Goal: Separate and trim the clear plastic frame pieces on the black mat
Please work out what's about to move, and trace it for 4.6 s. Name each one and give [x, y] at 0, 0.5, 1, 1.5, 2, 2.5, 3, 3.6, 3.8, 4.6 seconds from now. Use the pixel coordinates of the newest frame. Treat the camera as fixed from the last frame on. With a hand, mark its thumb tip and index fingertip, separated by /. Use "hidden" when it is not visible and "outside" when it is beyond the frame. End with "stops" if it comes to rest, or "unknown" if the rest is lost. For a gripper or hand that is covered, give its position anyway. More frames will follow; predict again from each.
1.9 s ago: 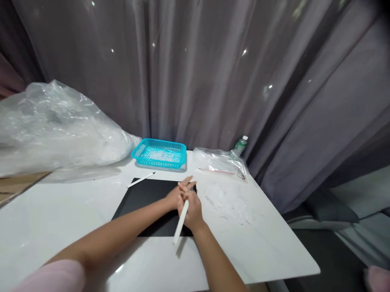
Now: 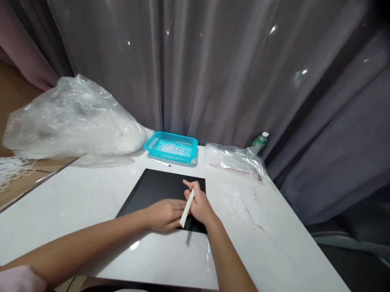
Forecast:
white craft knife with long flat handle: [187, 208] [171, 230] [174, 256] [175, 210] [160, 241] [173, 233] [123, 281] [158, 237] [188, 217] [194, 253]
left hand: [183, 224]/[194, 216] [185, 190]/[188, 180] [169, 188]/[168, 175] [145, 191]/[143, 178] [176, 174]/[176, 161] [136, 195]/[138, 180] [153, 190]/[161, 180] [151, 215]/[156, 195] [148, 219]/[155, 199] [151, 201]/[156, 185]
right hand: [188, 190]/[188, 190] [174, 203]/[175, 206] [174, 223]/[173, 222] [182, 202]/[188, 192] [169, 222]/[172, 210] [186, 211]/[188, 202] [129, 245]/[134, 221] [173, 219]/[175, 212] [192, 212]/[197, 208] [201, 238]/[200, 227]

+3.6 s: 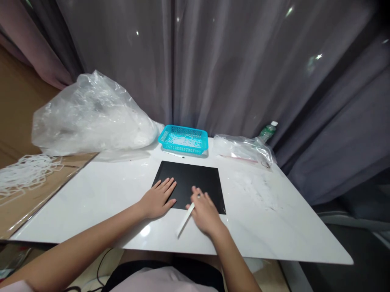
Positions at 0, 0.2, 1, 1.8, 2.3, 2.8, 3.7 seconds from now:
white craft knife with long flat handle: [186, 217] [209, 201] [218, 231] [221, 226] [232, 224] [215, 200] [192, 167]
left hand: [175, 201]/[176, 184] [173, 204]/[176, 187] [172, 189]/[173, 175] [143, 168]/[143, 166] [158, 187]/[163, 184] [157, 205]/[163, 200] [101, 158]/[97, 146]
right hand: [195, 203]/[195, 198] [210, 197]/[213, 194] [221, 218]/[218, 209] [226, 216]/[223, 203] [234, 210]/[232, 210] unknown

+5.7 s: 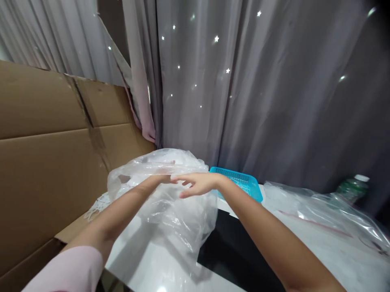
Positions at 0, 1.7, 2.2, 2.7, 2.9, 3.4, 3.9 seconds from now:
large clear bag of plastic pieces: hidden [167, 181] [167, 172] [171, 187] [170, 188] [177, 195] [177, 195]
right hand: [181, 199]/[170, 181] [190, 173]/[184, 157] [167, 157]/[184, 142] [187, 180]/[179, 173] [187, 171]/[181, 161] [184, 200]/[181, 180] [179, 197]/[176, 186]

